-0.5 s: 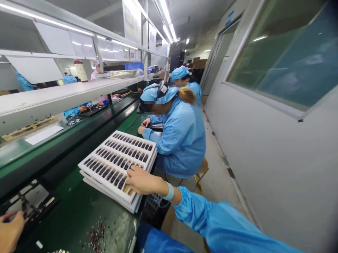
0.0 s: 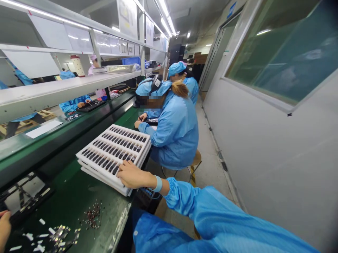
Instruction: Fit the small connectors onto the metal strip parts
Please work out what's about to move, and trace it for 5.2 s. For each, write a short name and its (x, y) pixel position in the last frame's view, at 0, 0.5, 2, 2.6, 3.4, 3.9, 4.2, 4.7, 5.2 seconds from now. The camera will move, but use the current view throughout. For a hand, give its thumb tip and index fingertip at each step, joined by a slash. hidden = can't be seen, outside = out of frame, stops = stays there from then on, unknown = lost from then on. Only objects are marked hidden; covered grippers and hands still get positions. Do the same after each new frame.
small black rectangular module: hidden (121, 166) (112, 175) (77, 208) (70, 216) stops
small black rectangular modules: (117, 171) (117, 171) (117, 171) (117, 171) (117, 169) (118, 171) (117, 171) (116, 170) (91, 207)
right hand: (120, 178)/(121, 178) (122, 164)/(120, 168) (117, 172)/(118, 169) (79, 211)/(75, 212) (115, 172)/(115, 170) (115, 175)/(116, 173) (115, 177)/(116, 173) (112, 177)/(117, 173) (84, 210)/(92, 200)

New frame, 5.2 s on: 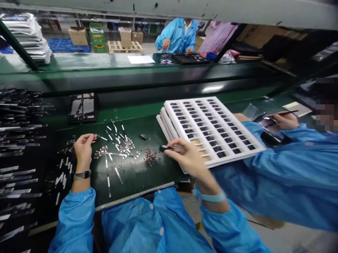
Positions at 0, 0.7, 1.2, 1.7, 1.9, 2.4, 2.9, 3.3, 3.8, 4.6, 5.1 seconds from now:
small black rectangular module: (144, 137) (144, 137) (144, 137) (144, 137) (144, 137) (144, 137) (144, 137) (140, 139) (146, 131) stops
small black rectangular modules: (164, 148) (142, 136) (142, 136) (142, 136) (142, 136) (142, 136) (142, 136) (142, 137) (148, 130) (146, 128) (146, 128)
small black rectangular modules: (192, 136) (192, 136) (192, 136) (193, 134) (191, 134) (200, 129) (156, 135) (151, 137) hidden hidden hidden
right hand: (166, 147)/(170, 145) (161, 138)/(163, 137) (204, 130)/(201, 131) (190, 136)/(190, 133) (189, 137)/(189, 134) (198, 131)/(200, 129) (150, 135)/(152, 135) (143, 139)/(148, 132) (143, 131)/(149, 127) (147, 133)/(145, 126) (144, 133)/(146, 132)

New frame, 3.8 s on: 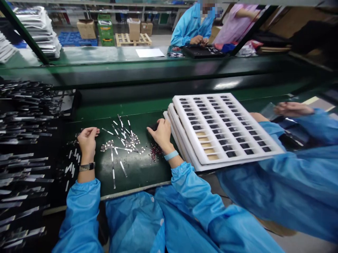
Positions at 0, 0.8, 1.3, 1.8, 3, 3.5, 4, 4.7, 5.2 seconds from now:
left hand: (96, 128)/(96, 129) (96, 129)/(96, 129) (96, 129)/(96, 129) (96, 130)/(96, 130) (97, 129)/(96, 130) (97, 129)/(96, 130) (97, 130)/(96, 130) (101, 136)/(102, 136) (108, 152)/(108, 150)
right hand: (149, 127)/(156, 123) (153, 129)/(152, 122) (150, 129)/(153, 128) (154, 129)/(153, 130) (152, 127)/(156, 120) (155, 125)/(157, 124) (159, 123)/(160, 124) (149, 121)/(147, 124) (142, 129)/(143, 131)

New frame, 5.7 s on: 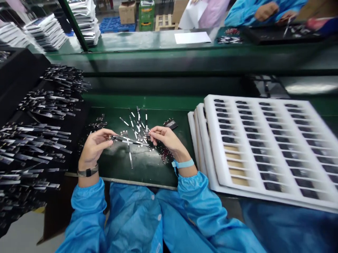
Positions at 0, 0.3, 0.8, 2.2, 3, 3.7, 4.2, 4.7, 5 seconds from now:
thin black and silver strip: (128, 141) (126, 100) (138, 119) (139, 155) (140, 156) (137, 118) (139, 117) (145, 121) (151, 122)
left hand: (113, 140)/(113, 134) (122, 118)/(118, 115) (131, 125)/(130, 122) (147, 143)/(146, 142) (149, 143)/(146, 142) (124, 117)/(123, 114) (133, 121)/(129, 120) (141, 125)/(137, 124) (146, 129)/(141, 129)
right hand: (149, 133)/(149, 135) (149, 133)/(151, 135) (153, 133)/(153, 135) (144, 145)/(148, 147) (145, 145)/(149, 145) (164, 141)/(163, 140) (157, 136)/(157, 136) (152, 136)/(151, 138) (149, 136)/(148, 138)

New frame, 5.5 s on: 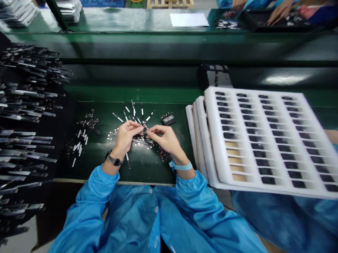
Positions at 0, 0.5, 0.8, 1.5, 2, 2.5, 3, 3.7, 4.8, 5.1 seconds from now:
thin black and silver strip: (148, 119) (149, 118) (149, 118) (151, 119) (144, 92) (204, 69) (194, 72) (180, 79) stops
thin black and silver strip: hidden hidden hidden hidden hidden hidden hidden hidden (133, 150) (140, 150)
left hand: (145, 127)/(139, 126) (146, 127)/(143, 124) (146, 128)/(143, 125) (147, 128)/(143, 126) (144, 86)/(144, 83) (200, 77)/(199, 78) (194, 83)/(191, 81) (155, 94)/(154, 93) (140, 130)/(140, 128) (143, 129)/(142, 126)
right hand: (146, 132)/(147, 135) (146, 132)/(148, 135) (146, 132)/(148, 135) (146, 132)/(146, 134) (156, 121)/(154, 124) (173, 117)/(172, 114) (169, 119)/(168, 118) (178, 114)/(176, 117) (151, 127)/(148, 129) (148, 130)/(145, 132)

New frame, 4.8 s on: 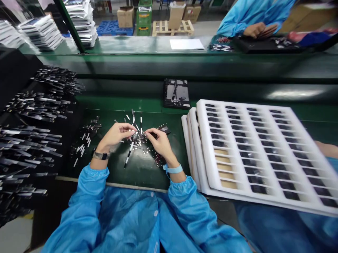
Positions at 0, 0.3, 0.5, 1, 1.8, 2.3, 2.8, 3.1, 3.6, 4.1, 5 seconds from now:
thin black and silver strip: (129, 152) (137, 153) (136, 154) (134, 156) (131, 157) (131, 158) (131, 158) (131, 159) (133, 142) (134, 140) (146, 125)
left hand: (136, 134)/(137, 133) (140, 134)/(140, 132) (140, 135)/(140, 133) (140, 137)/(141, 137) (140, 140)/(141, 140) (140, 141)/(141, 140) (142, 142)/(142, 141) (142, 142)/(142, 141) (129, 128)/(129, 126) (128, 126)/(128, 124) (141, 132)/(138, 129)
right hand: (147, 133)/(145, 135) (144, 136)/(142, 138) (143, 137)/(141, 139) (142, 141)/(140, 143) (142, 143)/(140, 146) (140, 144)/(141, 146) (140, 144)/(142, 146) (139, 144)/(142, 147) (158, 146)/(158, 147) (157, 159)/(157, 159) (152, 143)/(152, 143)

